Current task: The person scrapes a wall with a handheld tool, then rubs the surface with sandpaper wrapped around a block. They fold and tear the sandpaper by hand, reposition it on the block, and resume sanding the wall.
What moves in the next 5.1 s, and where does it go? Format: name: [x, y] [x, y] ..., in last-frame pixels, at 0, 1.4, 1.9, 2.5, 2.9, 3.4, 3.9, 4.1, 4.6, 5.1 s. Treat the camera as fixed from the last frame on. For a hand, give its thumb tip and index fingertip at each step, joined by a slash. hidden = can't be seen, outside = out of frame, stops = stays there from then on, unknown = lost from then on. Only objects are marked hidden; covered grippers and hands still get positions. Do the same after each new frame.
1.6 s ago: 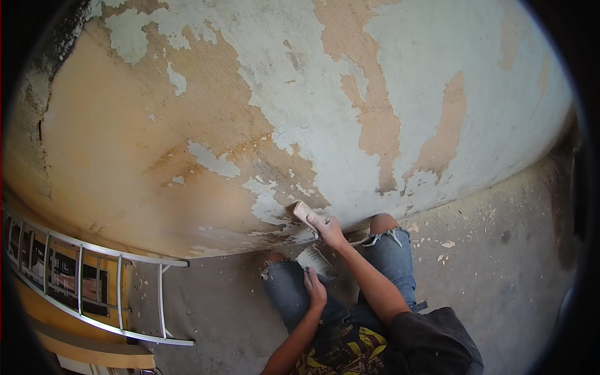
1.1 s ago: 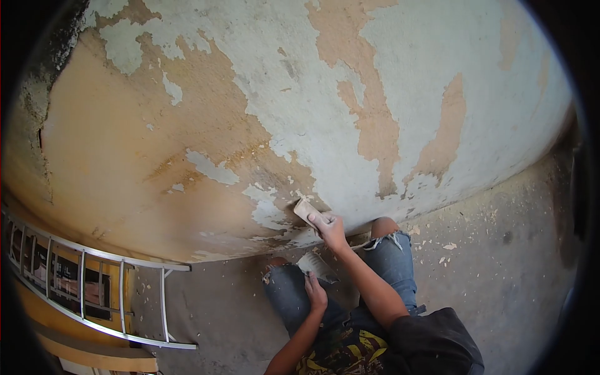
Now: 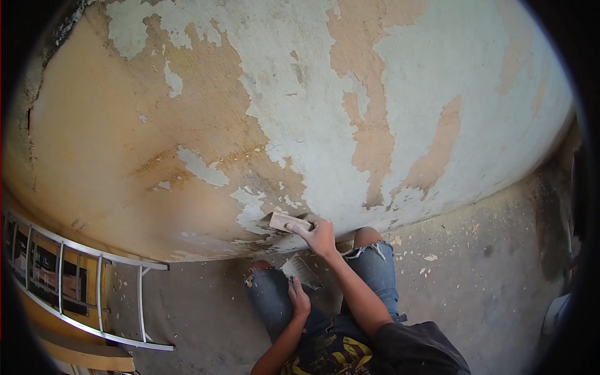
wooden-backed scrubbing brush: [289, 223] [304, 224] [286, 212] [291, 214] [287, 221] [282, 226] [289, 223] [294, 232] [294, 227] [302, 242]
right hand: [294, 226]/[306, 226] [305, 225]/[307, 238] [287, 216]/[292, 232] [292, 217]/[298, 232] [288, 221]/[296, 235] [287, 227]/[298, 229] [294, 226]/[291, 232] [298, 230]/[297, 237] [301, 232]/[300, 241] [302, 240]/[303, 243]

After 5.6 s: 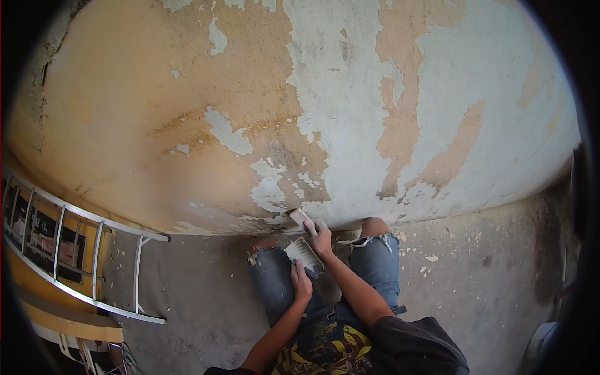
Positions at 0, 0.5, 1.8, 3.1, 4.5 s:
wooden-backed scrubbing brush: [303, 220] [303, 219] [301, 219] [316, 220] [341, 175]
right hand: [308, 222]/[311, 226] [307, 222]/[311, 224] [306, 222]/[310, 220] [319, 217]/[321, 223] [342, 183]/[338, 180]

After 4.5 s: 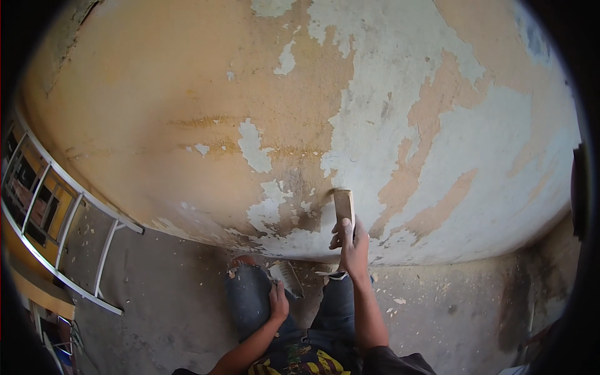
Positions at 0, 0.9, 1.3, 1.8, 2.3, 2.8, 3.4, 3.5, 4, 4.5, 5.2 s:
wooden-backed scrubbing brush: [344, 211] [340, 190] [358, 89] [287, 107] [298, 95] [317, 77] [285, 110] [301, 74] [318, 64] [314, 82] [296, 108]
right hand: [344, 219]/[339, 215] [344, 198]/[348, 189] [352, 116]/[370, 74] [302, 115]/[301, 71] [302, 125]/[296, 82] [324, 98]/[325, 65] [303, 110]/[297, 92] [306, 90]/[305, 69] [326, 82]/[319, 57] [318, 103]/[307, 75] [307, 126]/[306, 90]

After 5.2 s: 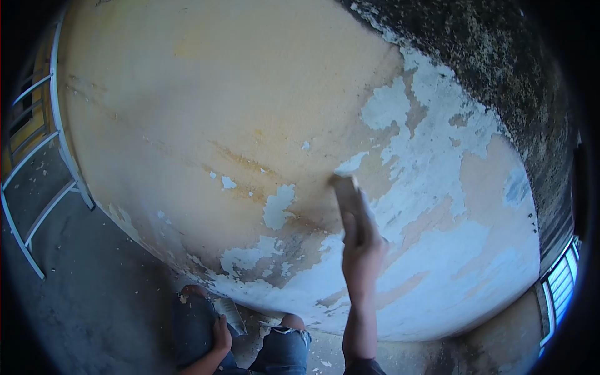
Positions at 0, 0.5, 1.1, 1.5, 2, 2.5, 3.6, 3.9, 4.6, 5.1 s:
wooden-backed scrubbing brush: [349, 203] [363, 196] [339, 232] [331, 260] [297, 250] [266, 229] [315, 252] [264, 242] hidden hidden
right hand: [351, 219]/[363, 195] [349, 210]/[360, 183] [330, 247]/[324, 257] [315, 274]/[303, 282] [289, 262]/[280, 259] [271, 245]/[263, 251] [307, 261]/[292, 263] [283, 256]/[271, 258] [397, 333]/[386, 317] [400, 328]/[390, 312]

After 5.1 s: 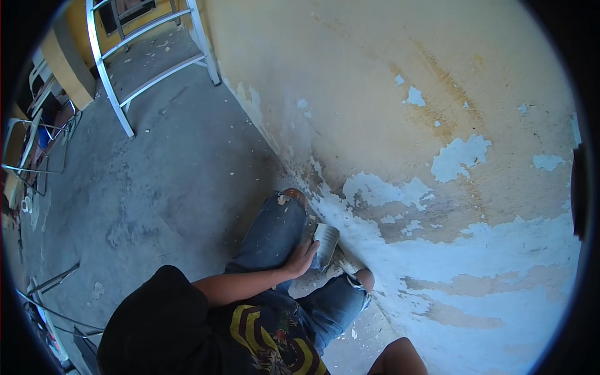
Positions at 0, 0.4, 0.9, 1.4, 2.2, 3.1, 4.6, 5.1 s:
wooden-backed scrubbing brush: hidden hidden hidden [353, 224] [331, 190] [351, 224] [344, 226] [344, 224]
wide metal scraper: [323, 245] [324, 245] [324, 244] [313, 237] [306, 237] stops
left hand: [316, 241]/[314, 246] [318, 242]/[317, 239] [316, 240]/[317, 244] [306, 235]/[310, 236] [297, 233]/[305, 229] [296, 231]/[302, 228] [300, 232]/[305, 229] [301, 234]/[307, 231]
right hand: [470, 371]/[478, 348] [472, 369]/[480, 348] [466, 356]/[474, 335] [354, 230]/[361, 227] [333, 203]/[340, 198] [350, 231]/[357, 227] [345, 229]/[340, 230] [343, 231]/[339, 232]

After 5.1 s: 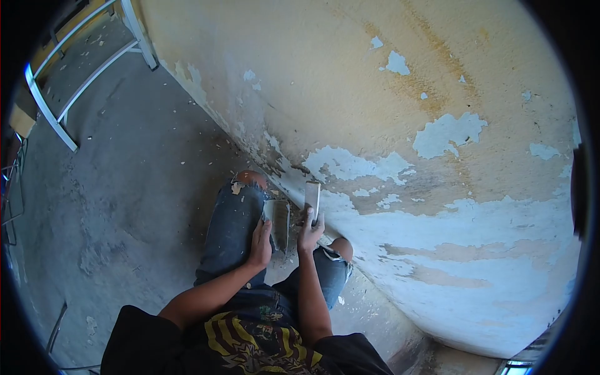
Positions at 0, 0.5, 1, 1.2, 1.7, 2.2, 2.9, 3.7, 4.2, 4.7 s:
wooden-backed scrubbing brush: [312, 201] [308, 189] [313, 205] [317, 194] [322, 208] [359, 202] [374, 206] [312, 260] [323, 269] [333, 260]
wide metal scraper: [276, 222] [277, 223] [274, 222] [275, 223] [275, 223] [279, 223] [277, 223] [281, 228] [314, 256] [309, 275]
left hand: [268, 222]/[273, 217] [269, 223]/[274, 218] [267, 222]/[268, 216] [270, 225]/[269, 217] [270, 222]/[270, 215] [272, 224]/[273, 217] [271, 224]/[266, 216] [278, 232]/[282, 227] [297, 240]/[298, 227] [312, 284]/[314, 270]
right hand: [312, 209]/[308, 209] [309, 199]/[305, 199] [313, 208]/[309, 207] [317, 203]/[312, 201] [324, 210]/[317, 208] [355, 211]/[344, 207] [367, 217]/[354, 212] [314, 273]/[322, 264] [319, 285]/[334, 269] [335, 269]/[328, 259]

